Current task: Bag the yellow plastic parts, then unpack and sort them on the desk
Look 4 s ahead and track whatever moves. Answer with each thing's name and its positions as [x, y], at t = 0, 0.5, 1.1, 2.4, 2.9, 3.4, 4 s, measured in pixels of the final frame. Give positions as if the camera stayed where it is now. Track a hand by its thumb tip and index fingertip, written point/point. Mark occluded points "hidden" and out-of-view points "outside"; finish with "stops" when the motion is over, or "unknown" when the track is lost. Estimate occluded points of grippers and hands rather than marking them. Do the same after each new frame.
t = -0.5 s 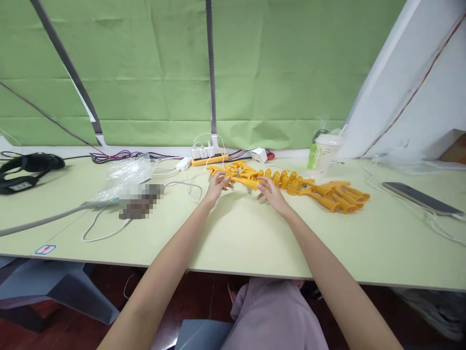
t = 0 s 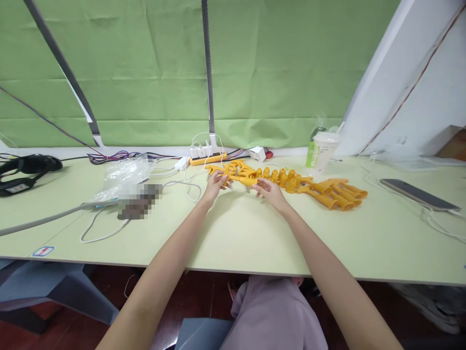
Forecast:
yellow plastic part: [243, 180] [243, 179] [242, 181] [241, 183] [241, 183] [241, 183] [244, 190]
left hand: [229, 174]/[225, 176] [229, 173]/[227, 177] [233, 178]/[228, 176] [237, 180]/[227, 177] [237, 181]/[227, 176] [230, 172]/[227, 175] [240, 180]/[237, 185]
right hand: [252, 185]/[254, 181] [253, 186]/[254, 180] [252, 187]/[254, 181] [250, 189]/[252, 183] [249, 190]/[252, 184] [251, 186]/[251, 187] [246, 193]/[246, 188]

